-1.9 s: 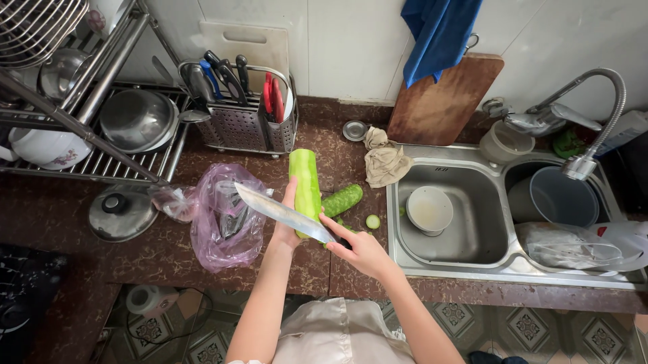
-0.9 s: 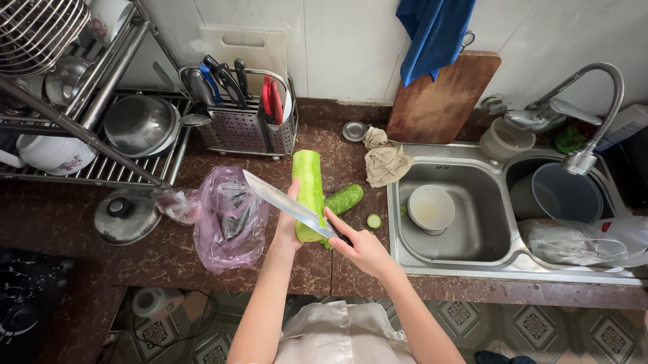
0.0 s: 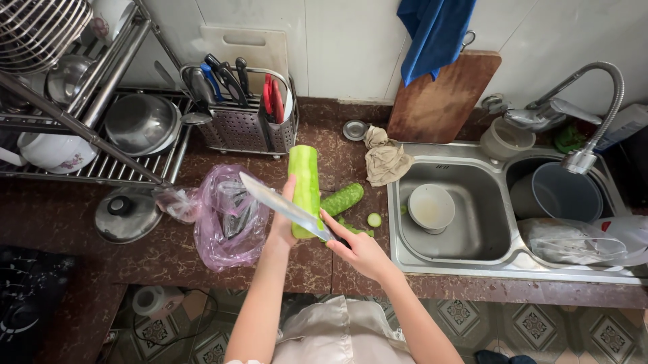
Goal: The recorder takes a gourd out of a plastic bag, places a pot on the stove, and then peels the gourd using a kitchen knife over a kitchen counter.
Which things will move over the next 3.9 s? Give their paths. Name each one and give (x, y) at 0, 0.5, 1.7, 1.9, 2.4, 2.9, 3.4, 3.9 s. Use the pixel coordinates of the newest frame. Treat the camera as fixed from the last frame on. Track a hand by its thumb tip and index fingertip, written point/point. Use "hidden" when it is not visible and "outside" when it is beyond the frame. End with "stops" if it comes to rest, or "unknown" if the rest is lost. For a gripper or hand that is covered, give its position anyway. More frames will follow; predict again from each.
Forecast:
peeled light green gourd piece: (305, 191) (308, 196) (310, 204) (310, 203) (310, 210) (311, 215) (292, 205) (300, 191)
large kitchen knife with black handle: (293, 211) (293, 202) (295, 179) (296, 177) (298, 170) (327, 152) (323, 178) (288, 229)
left hand: (288, 179)/(309, 180) (291, 181)/(312, 184) (294, 191)/(314, 192) (294, 191)/(317, 195) (298, 196)/(319, 204) (299, 203)/(319, 210) (271, 196)/(298, 194) (283, 178)/(308, 185)
right hand: (328, 246)/(324, 211) (328, 235)/(326, 201) (326, 214)/(324, 184) (325, 211)/(324, 181) (326, 204)/(326, 176) (348, 190)/(347, 167) (347, 213)/(357, 181) (326, 255)/(322, 219)

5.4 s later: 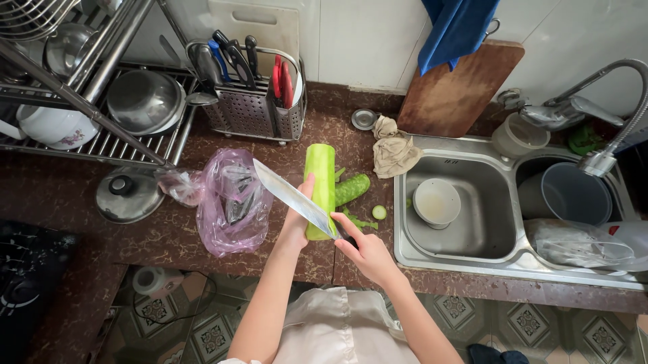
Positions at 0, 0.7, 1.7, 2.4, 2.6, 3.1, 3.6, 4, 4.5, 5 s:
peeled light green gourd piece: (321, 191) (322, 192) (320, 200) (322, 206) (310, 201) (314, 204) (322, 210) (316, 205) (319, 209) (323, 218)
large kitchen knife with black handle: (302, 205) (302, 204) (304, 189) (325, 161) (335, 163) (304, 199) (315, 178) (308, 194) (311, 187) (313, 176)
left hand: (308, 176)/(320, 179) (308, 179)/(321, 182) (306, 188)/(320, 185) (309, 189)/(330, 199) (294, 187)/(317, 195) (299, 196)/(311, 192) (308, 195)/(329, 198) (303, 194)/(317, 191) (307, 196)/(321, 193) (310, 204)/(330, 211)
right hand: (336, 244)/(335, 212) (336, 243)/(337, 207) (336, 226)/(335, 193) (349, 202)/(347, 178) (354, 207)/(347, 190) (335, 232)/(338, 197) (341, 215)/(345, 183) (337, 230)/(340, 195) (338, 224)/(341, 191) (338, 212)/(342, 181)

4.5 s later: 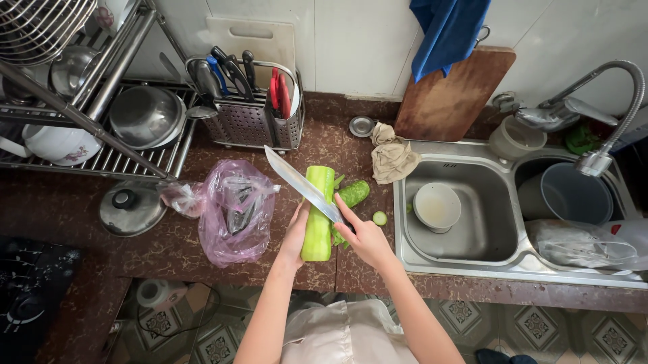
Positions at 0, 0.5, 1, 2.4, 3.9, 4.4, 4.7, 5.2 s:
peeled light green gourd piece: (318, 213) (322, 222) (320, 229) (310, 190) (319, 195) (322, 200) (309, 196) (310, 201)
large kitchen knife with black handle: (309, 191) (311, 181) (312, 174) (296, 220) (300, 204) (313, 189) (342, 205) (317, 200)
left hand: (306, 201)/(319, 197) (308, 208)/(329, 215) (310, 212)/(329, 222) (292, 175)/(312, 177) (303, 182)/(315, 183) (309, 186)/(320, 184) (295, 183)/(308, 184) (295, 192)/(303, 189)
right hand: (336, 227)/(339, 194) (336, 216)/(340, 185) (339, 209)/(343, 179) (333, 249)/(332, 213) (335, 237)/(332, 205) (345, 227)/(345, 196) (358, 217)/(345, 205) (345, 229)/(346, 205)

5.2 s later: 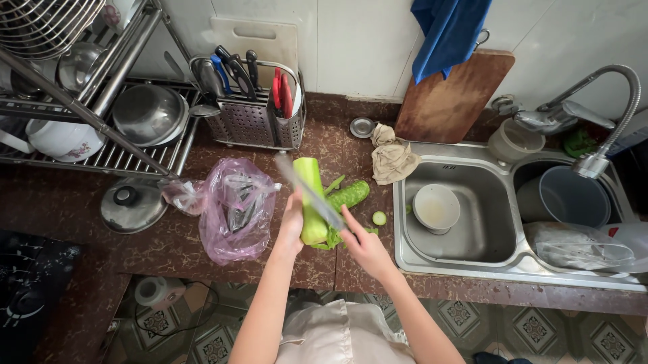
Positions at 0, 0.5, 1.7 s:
large kitchen knife with black handle: (318, 200) (303, 204) (312, 196)
right hand: (346, 228)/(347, 205) (331, 238)/(335, 205) (343, 230)/(342, 201)

